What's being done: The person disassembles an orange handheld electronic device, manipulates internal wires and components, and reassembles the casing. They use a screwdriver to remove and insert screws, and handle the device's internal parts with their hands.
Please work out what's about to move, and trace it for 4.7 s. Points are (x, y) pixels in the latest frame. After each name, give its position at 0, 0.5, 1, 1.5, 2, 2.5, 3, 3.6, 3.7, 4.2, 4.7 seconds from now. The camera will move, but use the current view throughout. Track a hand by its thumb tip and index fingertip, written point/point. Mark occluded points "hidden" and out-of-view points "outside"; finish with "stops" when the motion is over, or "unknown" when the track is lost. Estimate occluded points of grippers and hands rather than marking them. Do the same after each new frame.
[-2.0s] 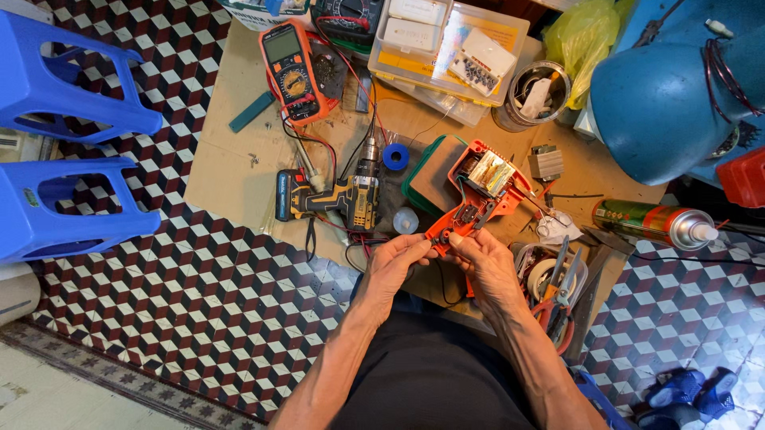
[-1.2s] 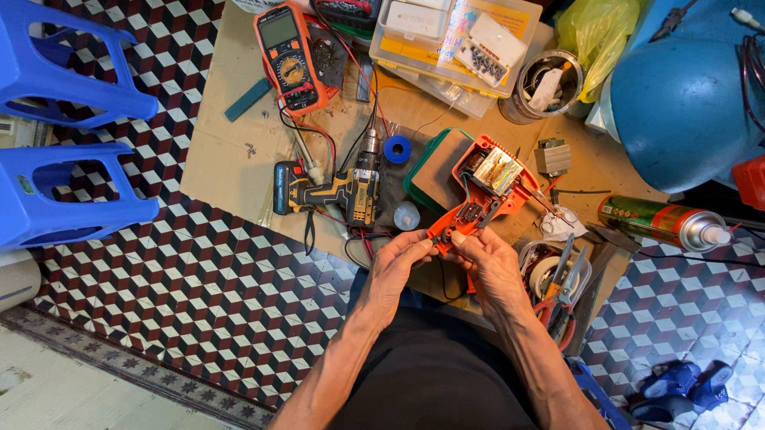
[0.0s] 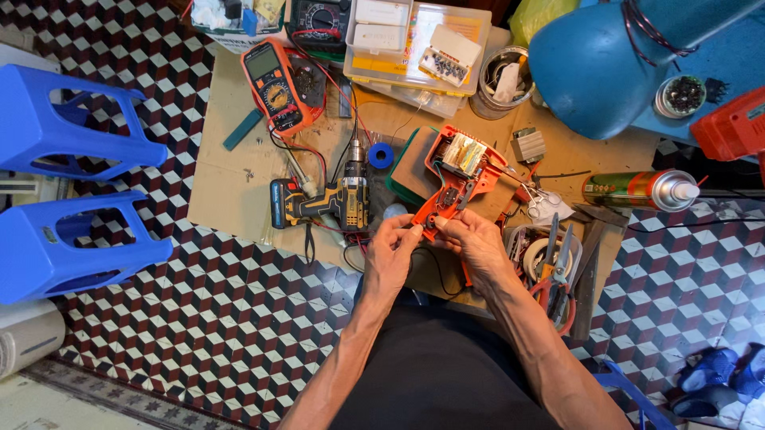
left hand: (416, 229)/(414, 220) (418, 242)/(407, 232) (418, 241)/(413, 235) (417, 238)/(414, 228) (415, 236)/(411, 229) (415, 233)/(407, 224) (418, 228)/(419, 225) (417, 231)/(418, 219) (414, 235)/(416, 221) (415, 248)/(405, 239) (410, 221)/(415, 218)

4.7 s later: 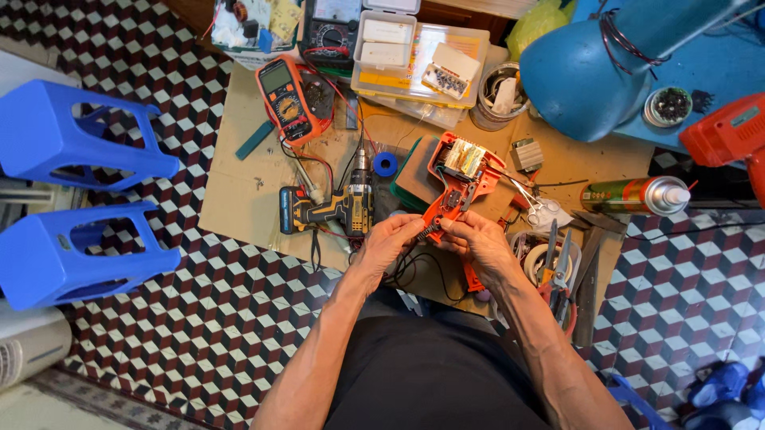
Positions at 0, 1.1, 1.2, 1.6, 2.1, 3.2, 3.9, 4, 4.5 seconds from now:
orange soldering gun body with transformer and cord: (459, 180) (475, 178) (478, 176) (486, 175) (472, 171) (485, 165) stops
orange vented casing half: (475, 277) (475, 277) (475, 277) (519, 250) (541, 279) (484, 222) (519, 173) (523, 158) (485, 183)
left hand: (420, 224)/(425, 222) (443, 222)/(442, 222) (443, 221)/(443, 222) (450, 221)/(448, 223) (441, 215)/(444, 218) (426, 231)/(466, 156) (465, 183)/(502, 115) (458, 179)/(489, 106) (439, 195)/(464, 124)
right hand: (446, 221)/(443, 219) (467, 273)/(497, 256) (473, 272)/(499, 255) (492, 279)/(502, 272) (534, 326)/(530, 304) (447, 275)/(453, 249) (477, 237)/(498, 220) (500, 242)/(509, 223) (512, 265)/(521, 244)

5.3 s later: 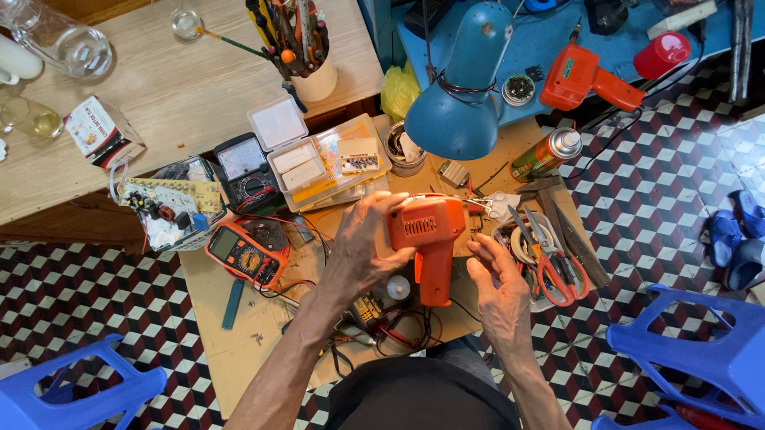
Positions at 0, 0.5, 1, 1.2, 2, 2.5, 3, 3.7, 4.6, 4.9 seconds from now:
orange soldering gun body with transformer and cord: (427, 219) (427, 219) (427, 219) (427, 219) (427, 219) (427, 219) (398, 213) stops
orange vented casing half: (430, 236) (408, 204) (454, 245) (443, 242) (495, 249) (441, 227) (457, 197) (466, 200) (466, 201) (459, 195)
left hand: (412, 254)/(399, 196) (383, 214)/(366, 166) (409, 248)/(410, 200) (402, 244)/(403, 205) (346, 206)/(341, 182) (350, 207)/(356, 199) (392, 220)/(378, 173) (397, 216)/(387, 181) (396, 208)/(387, 181) (390, 212)/(381, 173)
right hand: (476, 263)/(481, 237) (484, 255)/(489, 232) (498, 244)/(497, 228) (489, 248)/(495, 227) (505, 250)/(485, 228) (447, 233)/(464, 195) (462, 210)/(483, 171) (472, 213)/(492, 176) (473, 215)/(492, 178) (466, 208)/(484, 168)

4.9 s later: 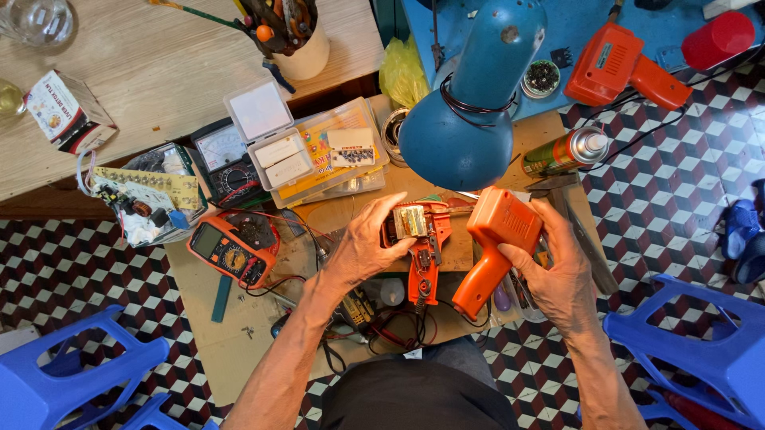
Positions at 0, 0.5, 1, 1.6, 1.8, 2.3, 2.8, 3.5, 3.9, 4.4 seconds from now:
orange soldering gun body with transformer and cord: (421, 240) (406, 239) (391, 239) (418, 244) stops
orange vented casing half: (497, 238) (415, 245) (428, 237) (472, 248) (471, 245) (516, 279) (519, 259) (521, 266) stops
left hand: (412, 241)/(402, 194) (356, 240)/(361, 210) (356, 225)/(355, 205) (402, 261)/(376, 221) (402, 256)/(378, 217) (403, 253)/(381, 217) (402, 252)/(381, 219) (408, 252)/(381, 220) (403, 250)/(381, 221) (399, 248)/(380, 223)
right hand: (503, 250)/(528, 202) (416, 255)/(415, 202) (429, 247)/(438, 196) (473, 260)/(492, 212) (472, 258)/(493, 211) (517, 288)/(527, 249) (485, 269)/(498, 244) (420, 263)/(440, 264) stops

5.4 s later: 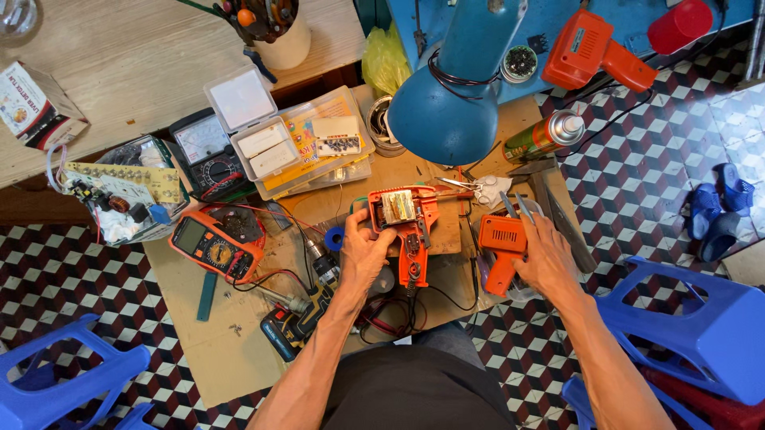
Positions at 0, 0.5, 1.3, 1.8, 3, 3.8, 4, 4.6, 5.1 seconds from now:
orange vented casing half: (503, 244) (503, 244) (503, 244) (504, 244) (415, 228) (400, 228) (400, 228) (406, 225) (406, 222)
left hand: (393, 231)/(369, 212) (391, 229)/(368, 211) (391, 230)/(369, 211) (391, 231)/(367, 211) (396, 233)/(371, 214) (384, 240)/(373, 211) (376, 244)/(367, 218) (395, 260)/(427, 261) (392, 260)/(424, 259)
right hand: (514, 259)/(528, 213) (435, 272)/(431, 240) (425, 268)/(411, 236) (521, 258)/(538, 218) (426, 236)/(415, 186) (411, 232)/(399, 188) (410, 232)/(398, 189) (415, 229)/(405, 188) (415, 226)/(405, 184)

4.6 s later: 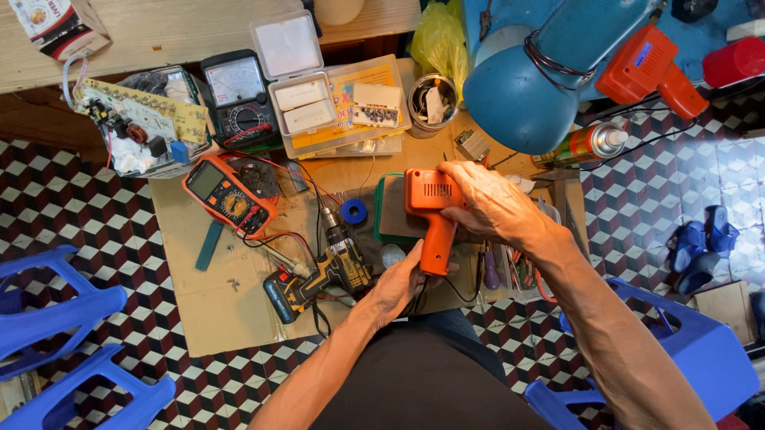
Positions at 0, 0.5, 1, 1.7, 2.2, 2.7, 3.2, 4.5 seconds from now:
orange soldering gun body with transformer and cord: (434, 210) (435, 207) (434, 204) (440, 208) (446, 202) (462, 208) (461, 212) (466, 205)
orange vented casing half: (435, 209) (438, 205) (437, 203) (445, 207) (455, 202) (479, 213) (479, 218) (486, 208)
left hand: (418, 242)/(446, 249) (417, 242)/(445, 247) (416, 242)/(446, 261) (428, 228)/(424, 171) (429, 203)/(440, 163) (449, 214)/(452, 164) (451, 222)/(453, 173) (478, 215)/(474, 161)
right hand: (448, 214)/(446, 170) (447, 211)/(446, 167) (449, 209)/(446, 163) (447, 212)/(445, 168) (509, 223)/(504, 218) (435, 258)/(454, 256) (437, 257)/(440, 256) (463, 231)/(437, 240)

